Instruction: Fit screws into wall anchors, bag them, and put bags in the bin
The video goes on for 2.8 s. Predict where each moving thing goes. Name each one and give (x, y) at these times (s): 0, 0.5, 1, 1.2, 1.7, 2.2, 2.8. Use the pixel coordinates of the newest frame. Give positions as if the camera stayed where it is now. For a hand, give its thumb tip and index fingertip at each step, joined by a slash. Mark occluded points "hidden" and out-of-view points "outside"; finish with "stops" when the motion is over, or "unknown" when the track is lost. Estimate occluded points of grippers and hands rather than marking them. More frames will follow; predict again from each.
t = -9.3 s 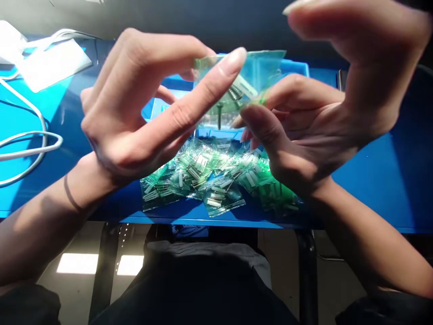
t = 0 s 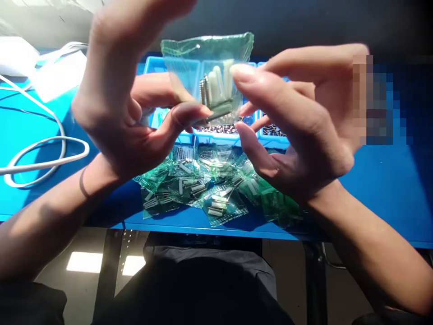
green plastic bag of screws and anchors: (210, 79) (213, 98) (190, 72) (168, 75) hidden hidden hidden
right hand: (240, 128)/(235, 75) (248, 131)/(251, 80) (260, 122)/(251, 92) (259, 126)/(239, 109) (227, 160)/(217, 162) (225, 161)/(226, 174) (207, 190)/(199, 170)

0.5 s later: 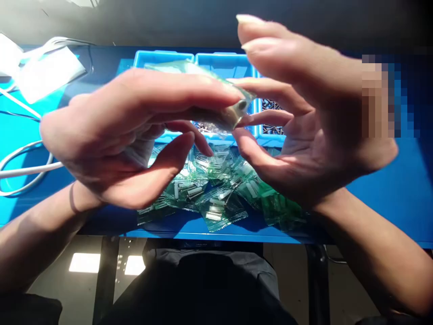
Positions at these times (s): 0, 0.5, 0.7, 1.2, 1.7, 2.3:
green plastic bag of screws and anchors: (206, 95) (181, 66) (159, 71) hidden hidden hidden
right hand: (247, 131)/(251, 71) (261, 121)/(250, 87) (260, 126)/(237, 107) (224, 164)/(214, 166) (223, 165)/(224, 179) (205, 194)/(195, 174)

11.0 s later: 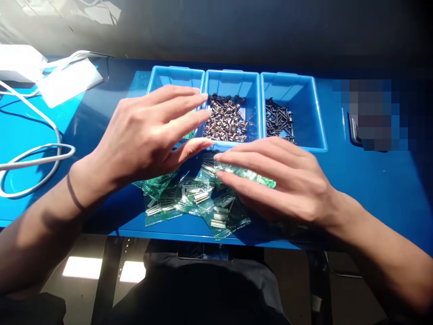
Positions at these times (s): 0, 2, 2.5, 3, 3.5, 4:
green plastic bag of screws and anchors: hidden (246, 127) (243, 149) (239, 164) (172, 99) hidden
left hand: (202, 145)/(210, 113) (210, 155)/(262, 125) (191, 179)/(230, 137) (214, 170)/(239, 130) (154, 88)/(168, 78) (183, 115)/(186, 88)
right hand: (237, 183)/(224, 177) (288, 136)/(270, 136) (255, 161)/(253, 135) (256, 158)/(255, 129) (282, 139)/(278, 123) (245, 190)/(237, 183)

